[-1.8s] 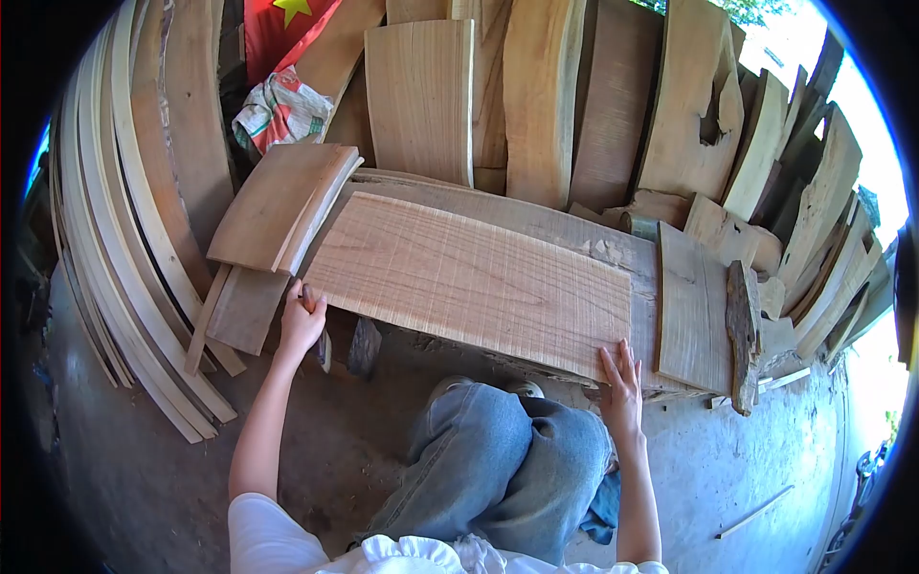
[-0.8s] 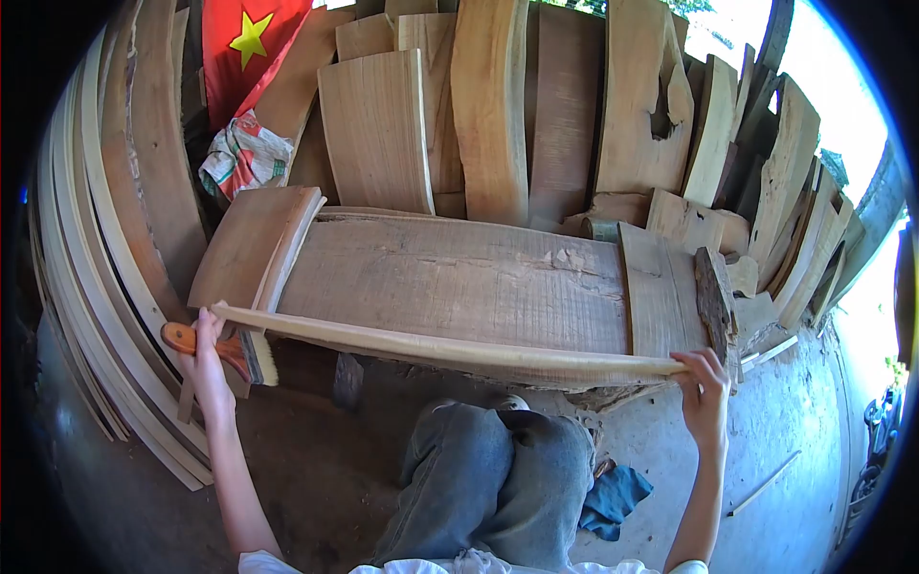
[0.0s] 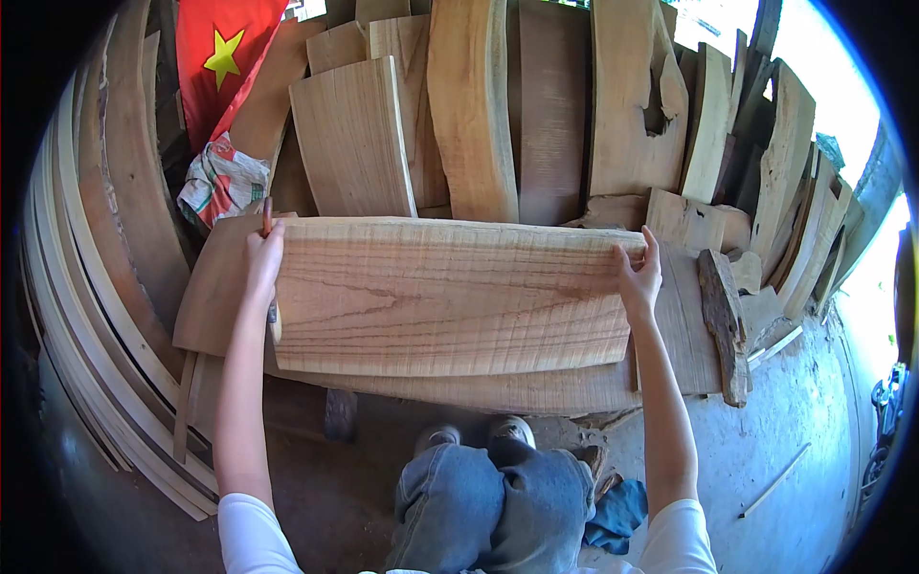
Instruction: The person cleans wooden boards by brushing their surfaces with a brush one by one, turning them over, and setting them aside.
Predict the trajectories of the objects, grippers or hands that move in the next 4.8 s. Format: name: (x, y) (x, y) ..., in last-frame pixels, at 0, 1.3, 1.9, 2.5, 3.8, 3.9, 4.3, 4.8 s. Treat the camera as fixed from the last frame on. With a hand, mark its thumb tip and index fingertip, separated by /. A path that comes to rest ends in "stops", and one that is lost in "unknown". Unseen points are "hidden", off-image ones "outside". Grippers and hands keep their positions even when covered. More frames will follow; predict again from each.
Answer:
light wooden board with reddish grain: (452, 297) (449, 339) (437, 344) hidden (453, 344) stops
wooden-handled paintbrush: (271, 287) (389, 287) (350, 307) (448, 276) (564, 272) (631, 278) (418, 255) (434, 300)
left hand: (280, 220)/(281, 235) (394, 283)/(378, 291) (345, 350)/(312, 319) unknown
right hand: (616, 247)/(644, 228) (495, 307)/(502, 263) (344, 279)/(360, 287) (461, 253)/(469, 256) (580, 251)/(580, 257) (640, 257)/(642, 262) (427, 241)/(433, 242) (453, 278)/(457, 280)

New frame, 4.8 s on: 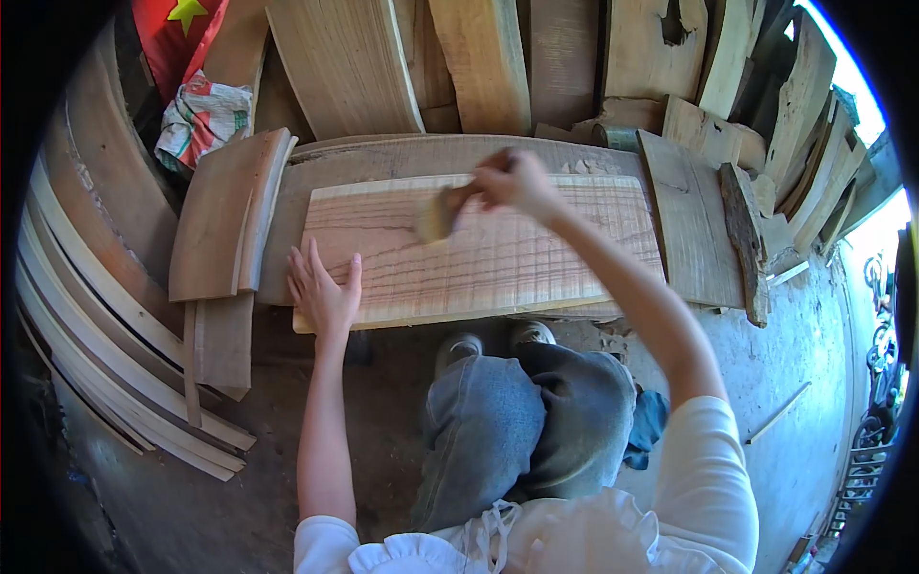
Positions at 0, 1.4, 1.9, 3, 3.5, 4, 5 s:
wooden-handled paintbrush: (457, 198) (689, 204) (298, 265) (301, 317) (614, 289) (471, 216) (425, 203)
left hand: (355, 259)/(307, 238) (309, 267)/(289, 249) (290, 290)/(264, 277) (288, 326)/(290, 314) (304, 302)/(309, 301) (344, 253)/(305, 240) (355, 258)/(325, 241)
right hand: (477, 172)/(481, 175) (679, 179)/(689, 183) (302, 261)/(308, 262) (300, 301)/(308, 298) (633, 279)/(628, 275) (493, 197)/(492, 204) (436, 189)/(441, 186)

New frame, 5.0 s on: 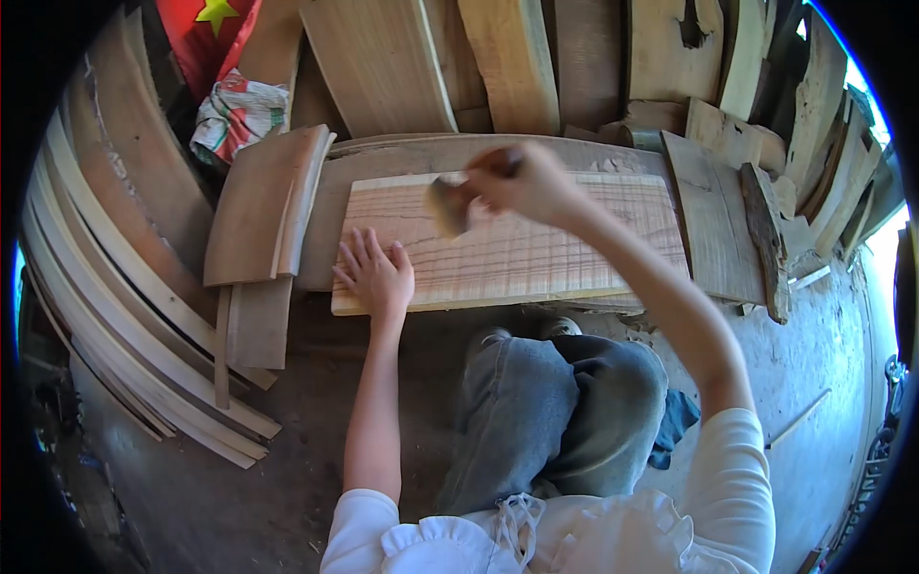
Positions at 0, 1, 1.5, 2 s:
light wooden board with reddish grain: (510, 240) (520, 235) (512, 252) (508, 260)
wooden-handled paintbrush: (467, 191) (710, 218) (702, 222) (703, 221)
left hand: (394, 247)/(365, 230) (403, 246)/(365, 231) (387, 325)/(339, 310) (368, 354)/(387, 321)
right hand: (478, 178)/(481, 177) (701, 235)/(705, 219) (687, 262)/(699, 231) (692, 261)/(700, 235)

